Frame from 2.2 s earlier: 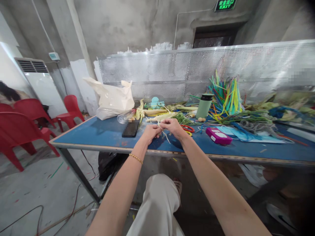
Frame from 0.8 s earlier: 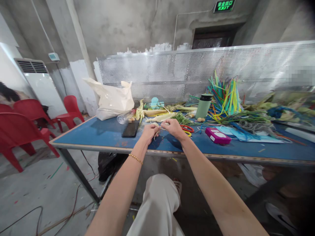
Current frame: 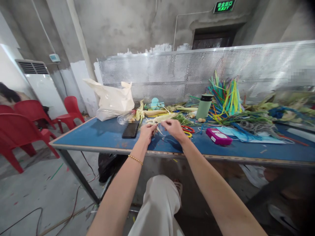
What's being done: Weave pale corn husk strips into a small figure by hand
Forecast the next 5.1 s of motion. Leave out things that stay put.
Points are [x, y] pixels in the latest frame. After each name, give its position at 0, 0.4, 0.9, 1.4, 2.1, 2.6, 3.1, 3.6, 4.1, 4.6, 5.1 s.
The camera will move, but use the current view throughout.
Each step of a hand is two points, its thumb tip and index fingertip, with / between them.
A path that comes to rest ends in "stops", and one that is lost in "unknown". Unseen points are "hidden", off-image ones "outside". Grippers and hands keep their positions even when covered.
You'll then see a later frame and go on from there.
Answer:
right hand: [161, 122]/[163, 127] [158, 129]/[158, 129] [159, 127]/[160, 130] [160, 127]/[163, 130] [160, 127]/[161, 131] [160, 127]/[162, 132] [160, 127]/[162, 132] [160, 126]/[160, 129] [161, 127]/[159, 128] stops

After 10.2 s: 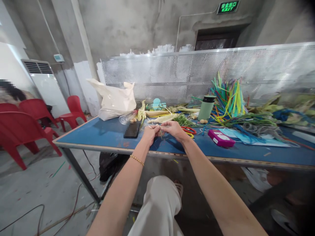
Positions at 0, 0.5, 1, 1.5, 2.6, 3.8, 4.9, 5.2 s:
right hand: [159, 129]/[161, 128] [161, 127]/[162, 128] [163, 126]/[163, 128] [163, 126]/[163, 128] [165, 125]/[164, 127] [160, 126]/[163, 131] [162, 128]/[164, 131] [159, 129]/[162, 130]

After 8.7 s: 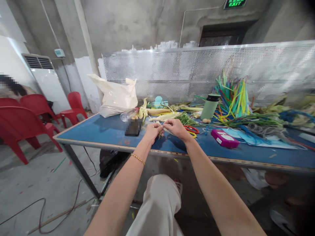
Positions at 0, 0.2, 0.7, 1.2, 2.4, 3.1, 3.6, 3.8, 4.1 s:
right hand: [164, 126]/[164, 128] [165, 126]/[164, 128] [165, 126]/[164, 128] [165, 126]/[165, 128] [172, 119]/[170, 118] [164, 123]/[166, 127] [168, 121]/[169, 121] [167, 122]/[167, 121] [168, 119]/[167, 119]

